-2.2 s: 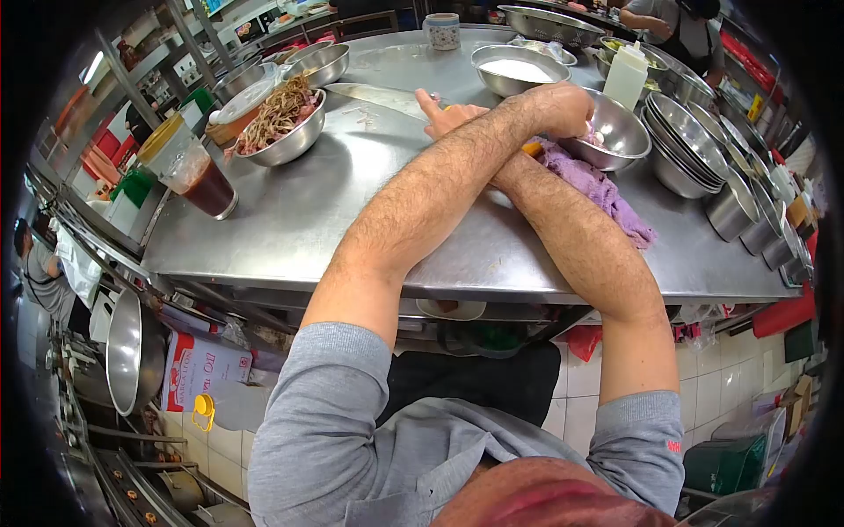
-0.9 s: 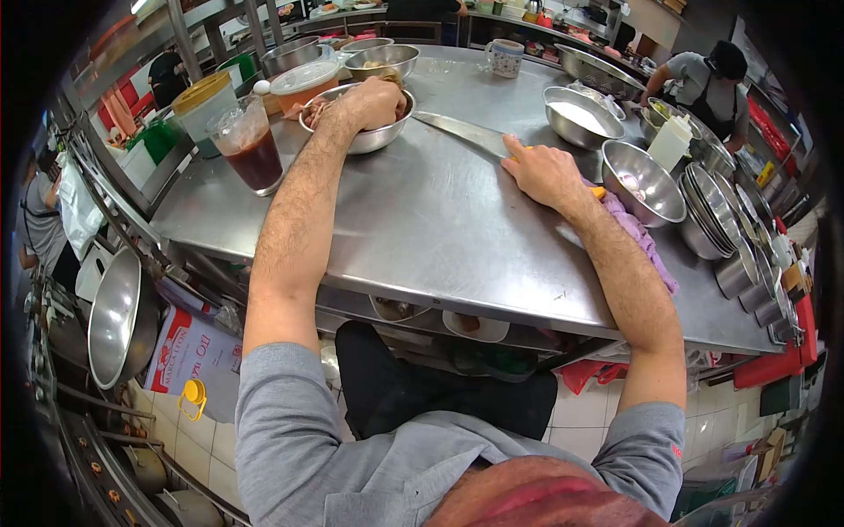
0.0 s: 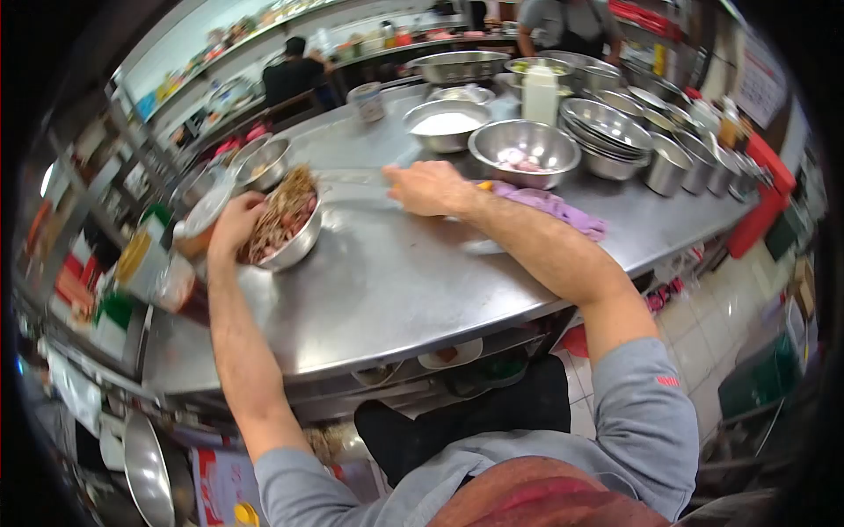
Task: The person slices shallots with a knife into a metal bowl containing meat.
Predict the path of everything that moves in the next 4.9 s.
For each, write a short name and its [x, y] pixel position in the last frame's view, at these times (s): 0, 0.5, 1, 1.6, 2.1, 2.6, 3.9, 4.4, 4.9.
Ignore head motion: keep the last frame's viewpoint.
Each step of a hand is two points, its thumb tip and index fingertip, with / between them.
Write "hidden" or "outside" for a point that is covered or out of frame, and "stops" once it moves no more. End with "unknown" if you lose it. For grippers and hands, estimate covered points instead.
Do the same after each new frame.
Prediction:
long knife with orange handle: [393, 179] [331, 136] [280, 163] [287, 159] [286, 159] [288, 155] [274, 145] [280, 137] [289, 134]
small shallot: hidden hidden hidden hidden hidden [248, 206] hidden hidden [277, 168]
left hand: [258, 207]/[261, 202] [272, 227]/[276, 209] [272, 212]/[277, 193] [272, 232]/[276, 222] [259, 242]/[272, 225] [255, 208]/[254, 195] [280, 193]/[284, 186] [281, 177]/[284, 182] [292, 182]/[274, 151]
right hand: [395, 195]/[397, 177] [333, 155]/[336, 145] [282, 182]/[287, 169] [283, 181]/[286, 154] [287, 180]/[288, 152] [283, 176]/[288, 149] [274, 177]/[272, 156] [273, 163]/[277, 125] [268, 160]/[284, 139]

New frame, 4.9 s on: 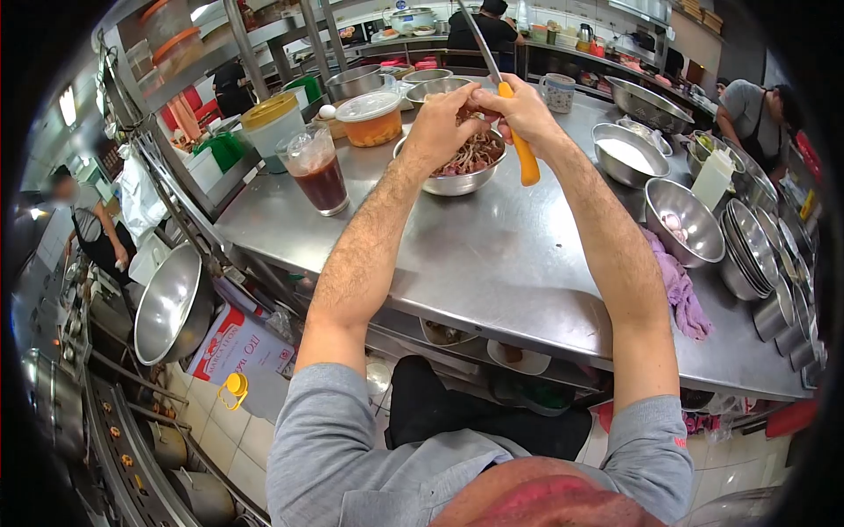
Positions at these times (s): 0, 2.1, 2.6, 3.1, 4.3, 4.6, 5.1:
long knife with orange handle: [500, 82] hidden hidden hidden [451, 95] [457, 100] [455, 102]
small shallot: [475, 105] hidden hidden hidden [443, 102] [449, 103] [449, 107]

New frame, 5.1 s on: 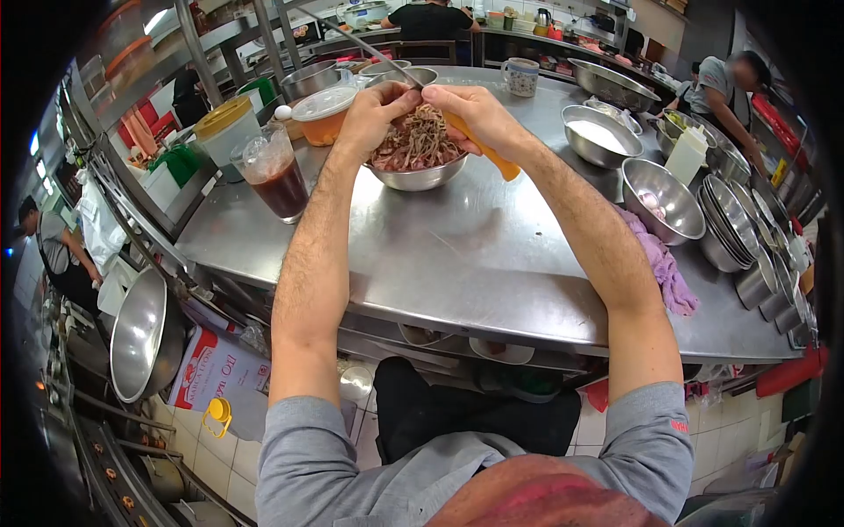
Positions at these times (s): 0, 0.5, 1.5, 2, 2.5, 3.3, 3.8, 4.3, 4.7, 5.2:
long knife with orange handle: [422, 90] [442, 85] [411, 95] [417, 87] [444, 79] [411, 93] [414, 92] [445, 76] [422, 79] [412, 90]
small shallot: [414, 96] [414, 84] [411, 84] [411, 94] [408, 87] [408, 87] [411, 92] [407, 81] stops
left hand: [415, 95]/[417, 99] [411, 90]/[416, 74] [408, 89]/[407, 75] [414, 96]/[409, 79] [409, 94]/[410, 73] [412, 93]/[406, 78] [414, 94]/[410, 80] [405, 89]/[410, 72] [405, 88]/[404, 76] [405, 89]/[407, 79]
right hand: [427, 93]/[424, 110] [445, 76]/[443, 106] [413, 110]/[424, 80] [426, 97]/[424, 83] [449, 78]/[443, 92] [419, 101]/[420, 80] [423, 103]/[421, 81] [449, 75]/[445, 102] [431, 83]/[435, 83] [419, 104]/[420, 80]

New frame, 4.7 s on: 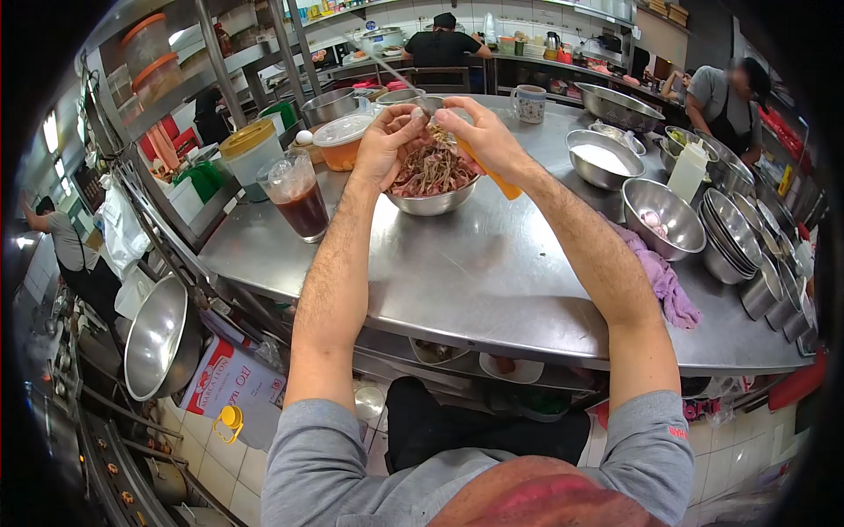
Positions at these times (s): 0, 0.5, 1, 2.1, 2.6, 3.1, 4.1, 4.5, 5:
long knife with orange handle: [433, 111] [424, 121] [452, 108] [424, 125] [427, 118] [425, 120] [433, 115] [457, 107] [423, 119]
right hand: [440, 115]/[444, 114] [429, 135]/[431, 111] [455, 110]/[450, 122] [430, 137]/[434, 109] [434, 134]/[435, 109] [433, 135]/[436, 113] [437, 118]/[429, 123] [459, 108]/[456, 116] [430, 130]/[434, 112]

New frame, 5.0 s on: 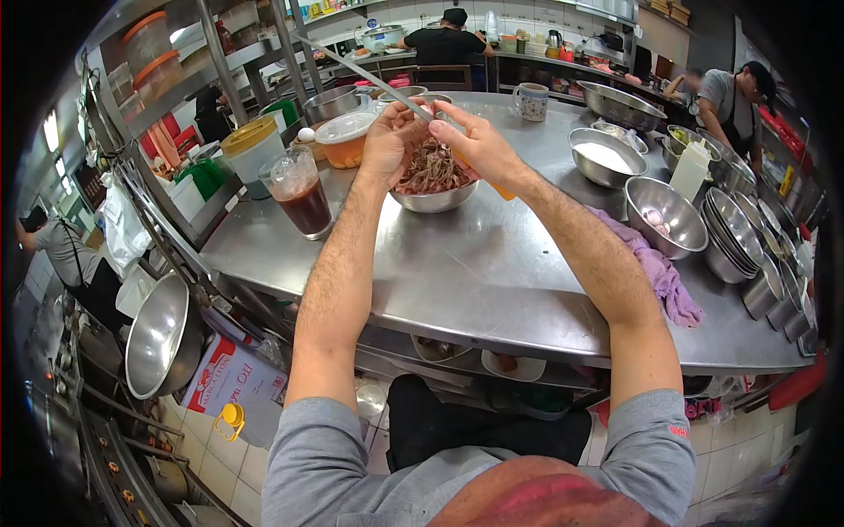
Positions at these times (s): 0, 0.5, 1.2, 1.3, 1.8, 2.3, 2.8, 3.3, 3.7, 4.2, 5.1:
long knife with orange handle: [426, 116] [437, 110] [452, 109] [455, 104] [432, 114] [433, 114] [454, 108] [443, 113] [457, 105] [441, 109] [437, 107]
left hand: [422, 117]/[421, 100] [425, 116]/[424, 102] [425, 117]/[430, 103] [423, 116]/[428, 101] [418, 111]/[423, 102] [422, 108]/[427, 102] [425, 110]/[428, 94] [429, 110]/[428, 99] [427, 110]/[426, 92] [403, 104]/[409, 91] [422, 110]/[424, 96]
right hand: [434, 127]/[438, 110] [445, 114]/[433, 117] [456, 109]/[447, 114] [457, 108]/[449, 112] [442, 124]/[446, 108] [439, 125]/[436, 108] [461, 98]/[455, 129] [450, 103]/[444, 131] [462, 96]/[462, 129] [449, 104]/[440, 110] [441, 112]/[432, 107]

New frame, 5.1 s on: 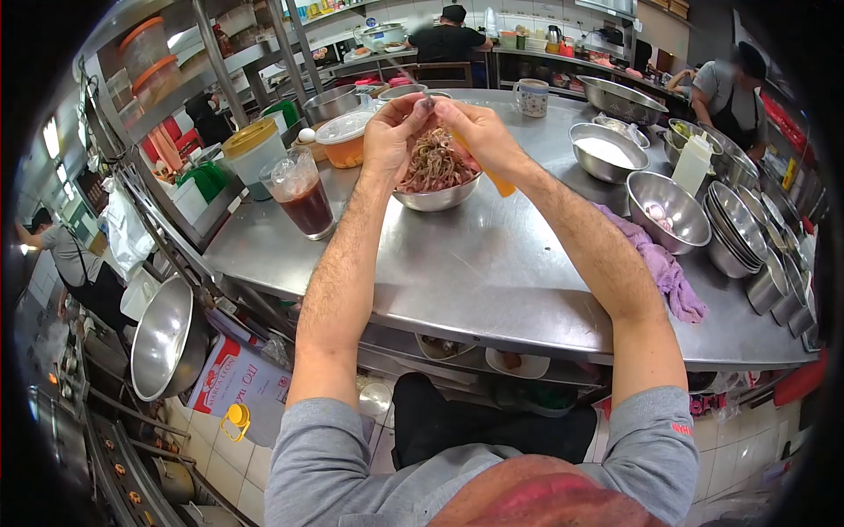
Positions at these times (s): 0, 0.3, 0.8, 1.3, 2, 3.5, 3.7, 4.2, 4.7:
long knife with orange handle: [435, 105] [453, 95] [438, 110] [479, 121] [526, 154] [522, 160] [521, 159] [518, 162] [537, 184]
small shallot: [423, 105] [422, 104] [407, 105] [409, 100] [671, 213] hidden hidden hidden hidden
left hand: [420, 109]/[422, 95] [420, 107]/[421, 90] [396, 102]/[405, 92] [413, 97]/[411, 89] [672, 193]/[676, 172] [506, 430]/[511, 416] [509, 447]/[516, 430] [470, 397]/[482, 369] [412, 172]/[418, 168]
right hand: [438, 110]/[430, 105] [456, 94]/[442, 110] [445, 105]/[441, 122] [473, 146]/[481, 106] [523, 177]/[528, 140] [528, 191]/[530, 141] [529, 192]/[530, 141] [526, 188]/[525, 143] [547, 197]/[547, 173]

